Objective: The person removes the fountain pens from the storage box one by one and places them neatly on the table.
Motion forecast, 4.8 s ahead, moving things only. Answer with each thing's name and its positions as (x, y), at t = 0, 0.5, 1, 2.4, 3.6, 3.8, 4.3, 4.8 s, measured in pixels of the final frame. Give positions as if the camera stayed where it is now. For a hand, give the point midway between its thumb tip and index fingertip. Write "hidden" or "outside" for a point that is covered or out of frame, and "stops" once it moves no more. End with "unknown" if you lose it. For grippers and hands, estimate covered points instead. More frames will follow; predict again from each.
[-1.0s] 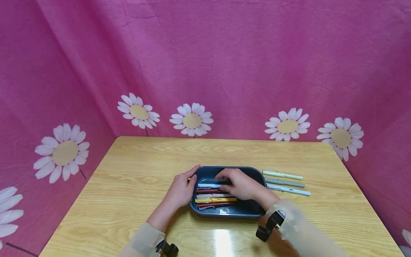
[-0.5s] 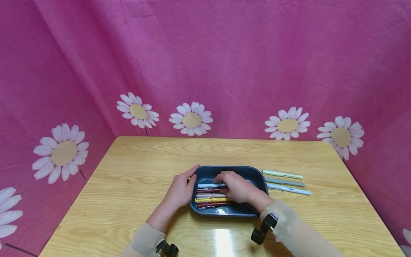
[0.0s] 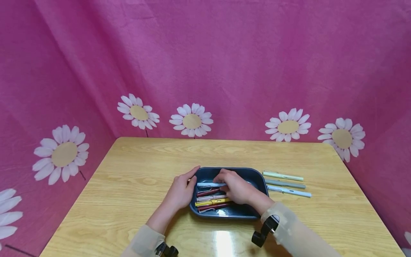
light blue fountain pen: (215, 185) (216, 184) (224, 183) (294, 180) (296, 199) (298, 202) stops
right hand: (219, 184) (222, 183) (229, 182) (290, 180) (291, 195) (292, 193) (280, 182) (249, 180)

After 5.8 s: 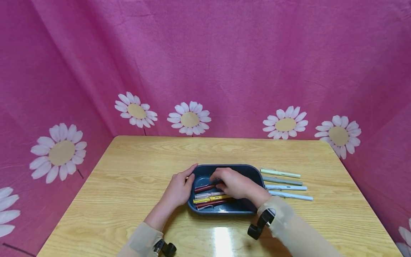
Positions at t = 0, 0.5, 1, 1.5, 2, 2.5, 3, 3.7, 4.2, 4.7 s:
red fountain pen: (210, 187) (211, 186) (210, 182) (213, 184) (228, 179) (257, 179) (286, 187) (297, 197) (294, 204) (293, 204)
right hand: (215, 181) (216, 182) (214, 179) (217, 181) (233, 177) (261, 179) (286, 185) (296, 195) (293, 201) (292, 201)

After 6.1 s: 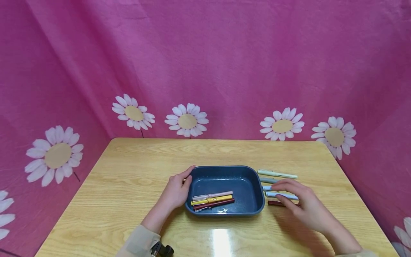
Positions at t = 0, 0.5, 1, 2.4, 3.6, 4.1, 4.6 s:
pale pink fountain pen: (213, 196) (213, 196) (213, 196) (209, 195) (220, 187) (237, 186) (254, 189)
right hand: (273, 191) (252, 184) (238, 183) (213, 191) (225, 184) (240, 184) (257, 188)

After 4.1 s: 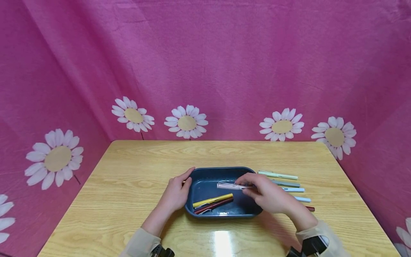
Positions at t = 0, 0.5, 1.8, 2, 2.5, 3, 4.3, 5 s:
pale pink fountain pen: (236, 187) (254, 190) (291, 210) (291, 215) (292, 216) (290, 213) hidden (307, 218)
right hand: (240, 186) (257, 190) (293, 209) (293, 213) (294, 214) (293, 212) (248, 196) (226, 191)

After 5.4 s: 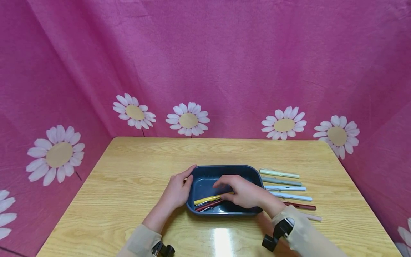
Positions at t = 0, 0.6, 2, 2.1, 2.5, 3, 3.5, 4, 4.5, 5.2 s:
yellow fountain pen: (213, 198) (212, 198) (234, 190) (239, 189) (260, 194) (296, 205) (301, 222) (302, 224) (306, 229) (306, 229)
right hand: (219, 189) (216, 192) (237, 187) (242, 187) (261, 192) (292, 202) (295, 216) (296, 218) (294, 212) (263, 195)

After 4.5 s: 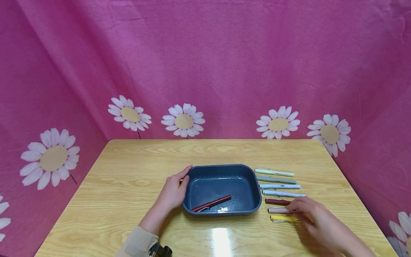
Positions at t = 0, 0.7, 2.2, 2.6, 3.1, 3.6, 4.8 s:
dark red fountain pen with silver clip: (212, 203) (212, 203) (210, 204) (210, 200) (214, 193) (230, 189) (290, 212)
right hand: (289, 210) (258, 194) (213, 197) (214, 194) (219, 189) (235, 187) (293, 210)

